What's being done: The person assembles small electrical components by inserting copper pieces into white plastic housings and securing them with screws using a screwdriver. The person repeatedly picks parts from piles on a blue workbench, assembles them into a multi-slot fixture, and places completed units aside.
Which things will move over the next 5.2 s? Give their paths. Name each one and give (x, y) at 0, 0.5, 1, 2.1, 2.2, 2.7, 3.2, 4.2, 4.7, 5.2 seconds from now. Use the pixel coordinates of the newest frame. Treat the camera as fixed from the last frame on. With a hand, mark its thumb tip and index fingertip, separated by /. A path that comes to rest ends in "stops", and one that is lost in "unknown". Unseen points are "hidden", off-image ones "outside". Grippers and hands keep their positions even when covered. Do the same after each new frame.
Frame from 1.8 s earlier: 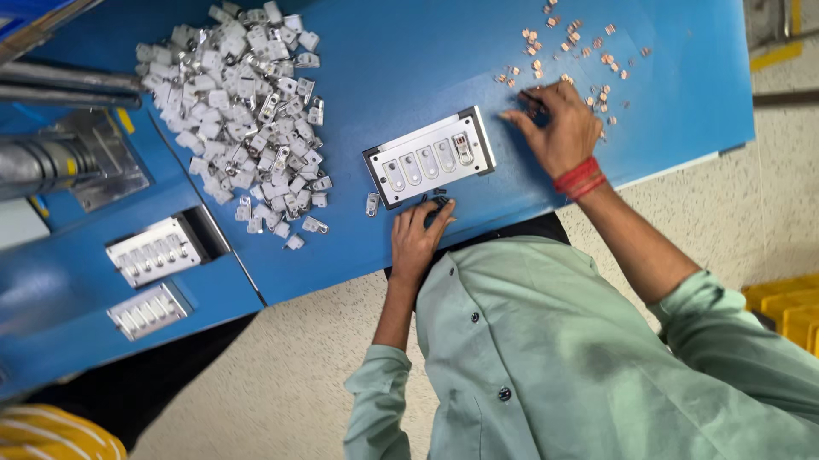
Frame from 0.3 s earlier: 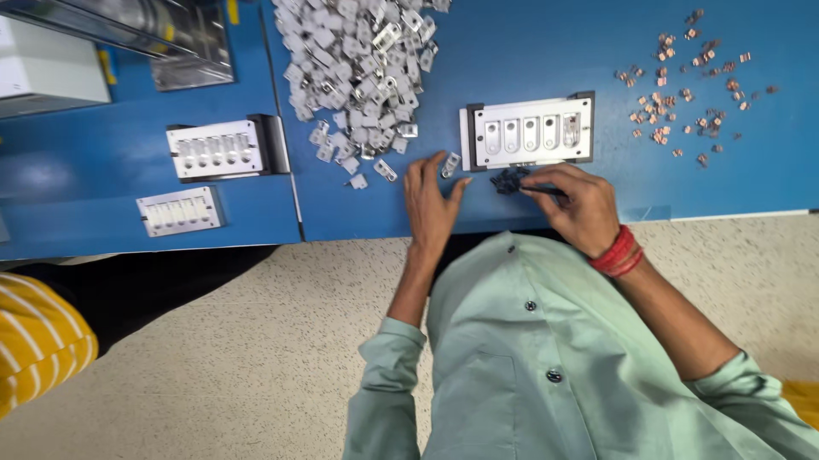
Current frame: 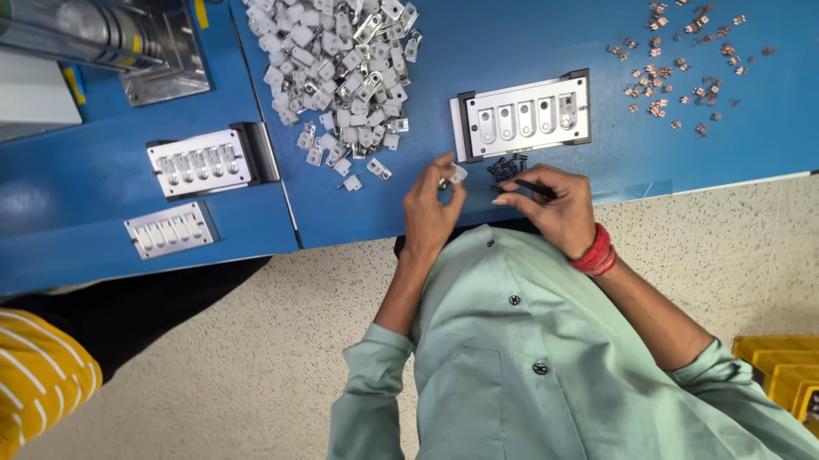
black tweezers: (535, 188) (559, 193) (533, 187) (654, 126) (643, 98) (628, 74) (556, 204) (533, 202) (566, 192) (556, 198)
white plastic housing with metal tab: (452, 176) (495, 187) (504, 180) (495, 128) stops
white plastic housing with metal tab: (379, 169) (379, 169) (379, 169) (379, 169) (379, 169) (379, 169) (379, 169) (397, 174) (522, 194) (522, 186)
left hand: (459, 181)/(451, 174) (503, 190)/(504, 164) (512, 190)/(517, 162) (488, 179)/(491, 164) (484, 180)/(489, 166) (480, 188)/(476, 172) (519, 206)/(528, 188) (411, 174)/(394, 162) (527, 205)/(533, 177) (525, 194)/(534, 169)
right hand: (500, 198)/(506, 183) (539, 193)/(539, 182) (543, 208)/(542, 197) (639, 120)/(628, 118) (619, 95)/(624, 87) (600, 73)/(618, 59) (532, 209)/(534, 192) (512, 214)/(510, 197) (538, 198)/(543, 188) (563, 221)/(568, 212)

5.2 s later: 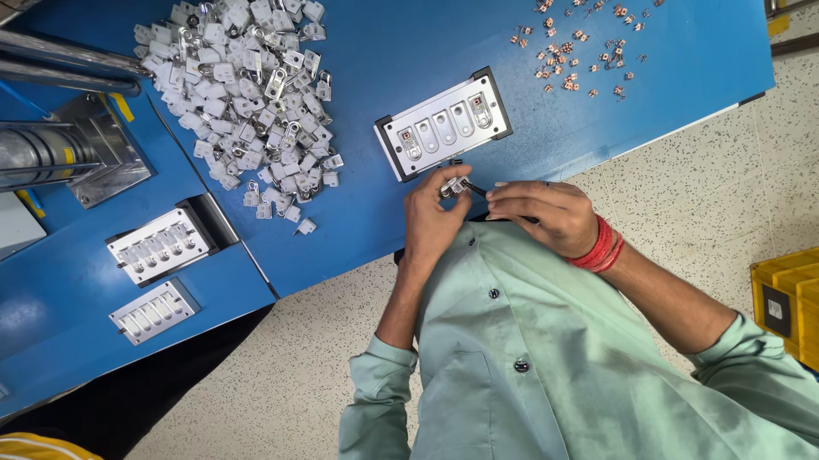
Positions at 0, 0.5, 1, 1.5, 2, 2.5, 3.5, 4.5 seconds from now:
black tweezers: (484, 194) (498, 180) (568, 118) (533, 171) (508, 202) (485, 200) (479, 187) (488, 194)
white plastic housing with metal tab: (454, 187) (428, 135) stops
white plastic housing with metal tab: (306, 226) (306, 226) (306, 226) (306, 226) (306, 226) (306, 226) (449, 208) (445, 195)
left hand: (464, 191)/(465, 166) (444, 144)/(428, 120) (460, 199)/(449, 186) (449, 200)/(452, 188) (477, 228)/(482, 225) (464, 226)/(469, 223) (463, 212)/(455, 177) (457, 193)/(453, 170)
right hand: (498, 214)/(496, 206) (505, 202)/(510, 189) (553, 116)/(551, 109) (502, 184)/(499, 172) (491, 238)/(484, 225) (470, 235)/(462, 221) (464, 205)/(465, 189) (503, 207)/(498, 199)

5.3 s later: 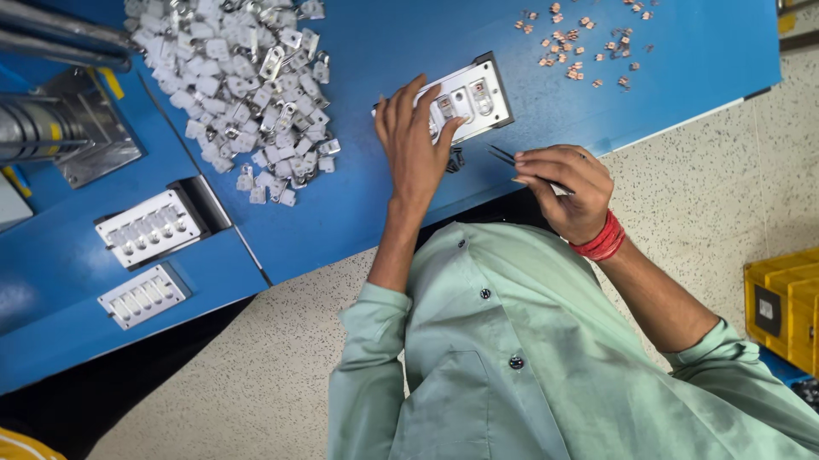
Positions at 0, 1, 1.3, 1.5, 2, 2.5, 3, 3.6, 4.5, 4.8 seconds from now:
black tweezers: (511, 158) (600, 134) (626, 124) (639, 99) (532, 172) (465, 191) (443, 206) (485, 180) (490, 183) (481, 200)
white plastic housing with metal tab: hidden hidden hidden hidden hidden hidden hidden (380, 185) (451, 192) (442, 193)
left hand: (461, 120)/(435, 88) (454, 158)/(457, 140) (427, 176)/(435, 161) (417, 189)/(414, 176) (433, 186)/(441, 175) (449, 181)/(457, 178) (251, 181)/(248, 175) (391, 196)/(369, 178) (463, 198)/(459, 170) (453, 195)/(449, 173)
right hand: (518, 174)/(524, 167) (585, 139)/(578, 132) (606, 128)/(614, 119) (602, 106)/(627, 89) (513, 172)/(511, 158) (454, 200)/(443, 179) (435, 223)/(428, 207) (481, 191)/(473, 177) (472, 193)/(472, 178) (501, 221)/(493, 215)

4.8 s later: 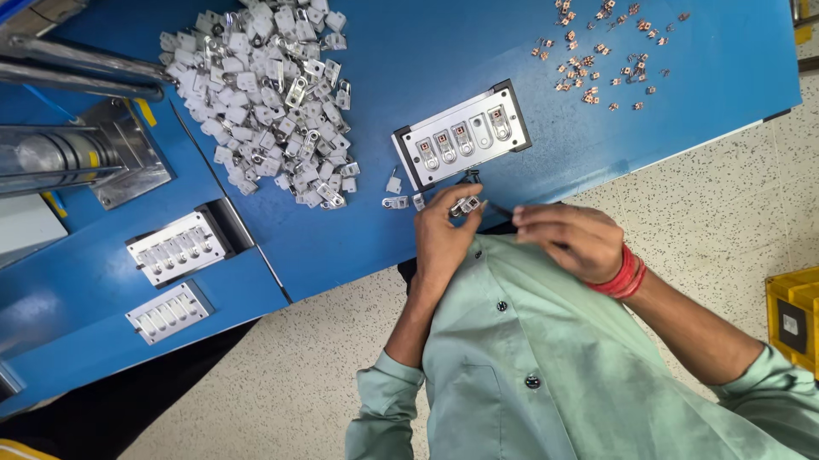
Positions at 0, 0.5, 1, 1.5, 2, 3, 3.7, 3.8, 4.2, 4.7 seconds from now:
black tweezers: (509, 213) (524, 207) (522, 117) (655, 133) (671, 124) (556, 189) (571, 159) (601, 142) (591, 157) (544, 194)
white plastic housing with metal tab: (466, 206) (465, 202) (501, 120) (519, 116) stops
white plastic housing with metal tab: hidden hidden (449, 205) (438, 197) (435, 185) stops
small black screw: hidden hidden hidden hidden hidden (532, 186) (566, 160) (575, 138) (583, 130) (583, 130)
left hand: (479, 208)/(476, 186) (492, 220)/(480, 180) (453, 211)/(430, 177) (451, 215)/(446, 204) (521, 196)/(519, 173) (499, 191)/(499, 183) (483, 191)/(474, 171) (479, 189)/(471, 173) (483, 184)/(477, 167) (477, 180)/(475, 167)
right hand: (528, 235)/(522, 228) (507, 219)/(502, 199) (501, 137)/(510, 101) (624, 126)/(643, 114) (632, 123)/(654, 123) (536, 199)/(541, 180) (548, 176)/(558, 147) (569, 151)/(584, 126) (563, 157)/(578, 152) (523, 204)/(527, 191)

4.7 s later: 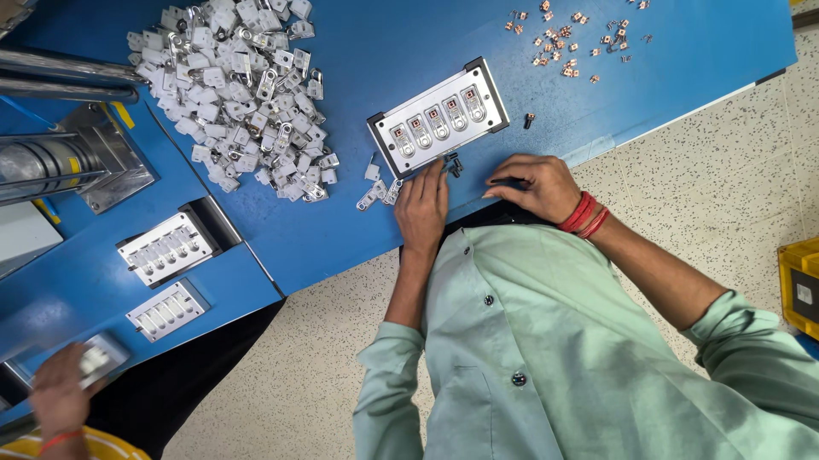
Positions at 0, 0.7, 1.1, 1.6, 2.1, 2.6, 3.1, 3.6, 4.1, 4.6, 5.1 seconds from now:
black tweezers: (509, 183) (509, 196) (509, 166) (592, 109) (515, 182) (537, 145) (608, 71) (525, 173) (500, 190) (538, 159) (587, 71)
small black screw: hidden (483, 209) (496, 176) (504, 149) stops
small black screw: hidden hidden hidden hidden (490, 201) (527, 145) (520, 137) stops
small black screw: hidden hidden hidden hidden hidden hidden (484, 167) (480, 180) (482, 184) (532, 153) (524, 136)
left hand: (443, 174)/(438, 161) (474, 208)/(454, 182) (471, 190)/(457, 170) (452, 183)/(447, 170) (477, 206)/(469, 175) (471, 175)/(459, 167) (470, 177)/(472, 160) (465, 184)/(466, 178) (467, 188)/(474, 188) (473, 182)/(466, 166) (452, 166)/(453, 149)
right hand: (489, 195)/(492, 181) (493, 212)/(486, 197) (492, 191)/(493, 159) (554, 108)/(568, 100) (492, 209)/(490, 200) (513, 170)/(523, 146) (575, 73)/(595, 66) (502, 181)/(505, 167) (482, 196)/(483, 179) (503, 176)/(521, 152) (544, 84)/(574, 67)

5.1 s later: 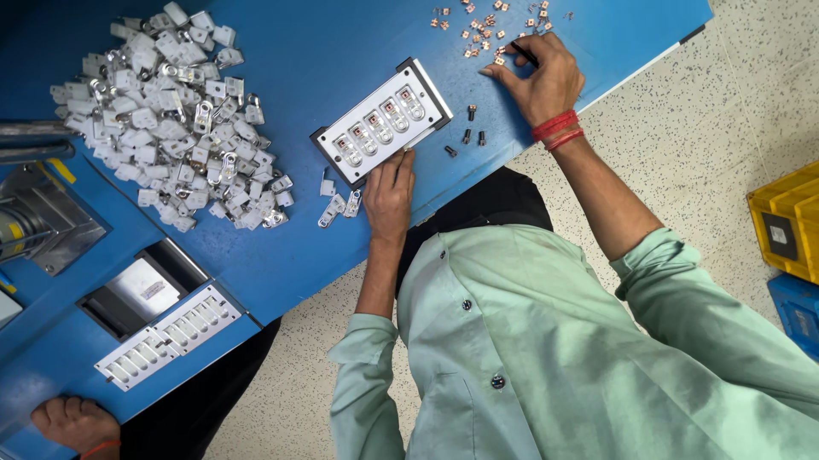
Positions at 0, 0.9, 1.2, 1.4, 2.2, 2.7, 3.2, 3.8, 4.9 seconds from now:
black tweezers: (525, 54) (468, 178) (473, 182) (479, 192) (472, 193) (463, 198) (409, 188) (413, 190) (557, 67)
five-slot metal fixture plate: (380, 126) (380, 126) (380, 126) (380, 126) (380, 126) (352, 158) (134, 305) (154, 245) (154, 245)
five-slot metal fixture plate: (198, 319) (198, 319) (198, 319) (198, 319) (198, 319) (198, 319) (198, 319) (264, 249) (404, 56)
white plastic housing with metal tab: (348, 151) (348, 151) (348, 151) (348, 151) (348, 151) (221, 241) (135, 303) (172, 248) hidden
white plastic housing with metal tab: (365, 139) (365, 139) (365, 139) (365, 139) (365, 139) (236, 228) (148, 288) (184, 237) hidden
white plastic housing with metal tab: (380, 126) (380, 126) (380, 126) (380, 126) (380, 126) (248, 215) (159, 275) (196, 226) hidden
white plastic housing with metal tab: (395, 115) (395, 115) (395, 115) (395, 115) (395, 115) (263, 202) (171, 263) (207, 216) hidden
left hand: (409, 168)/(407, 152) (436, 186)/(437, 178) (443, 194)/(442, 186) (451, 203)/(447, 192) (464, 205)/(455, 182) (390, 141)/(384, 134) (174, 277)/(175, 264) (303, 259)/(236, 239) (352, 126)/(309, 127)
right hand: (486, 72)/(512, 51) (444, 202)/(457, 179) (448, 209)/(460, 186) (456, 217)/(473, 194) (454, 230)/(455, 198) (437, 223)/(454, 198) (397, 215)/(400, 185) (402, 218)/(408, 184) (534, 91)/(533, 67)

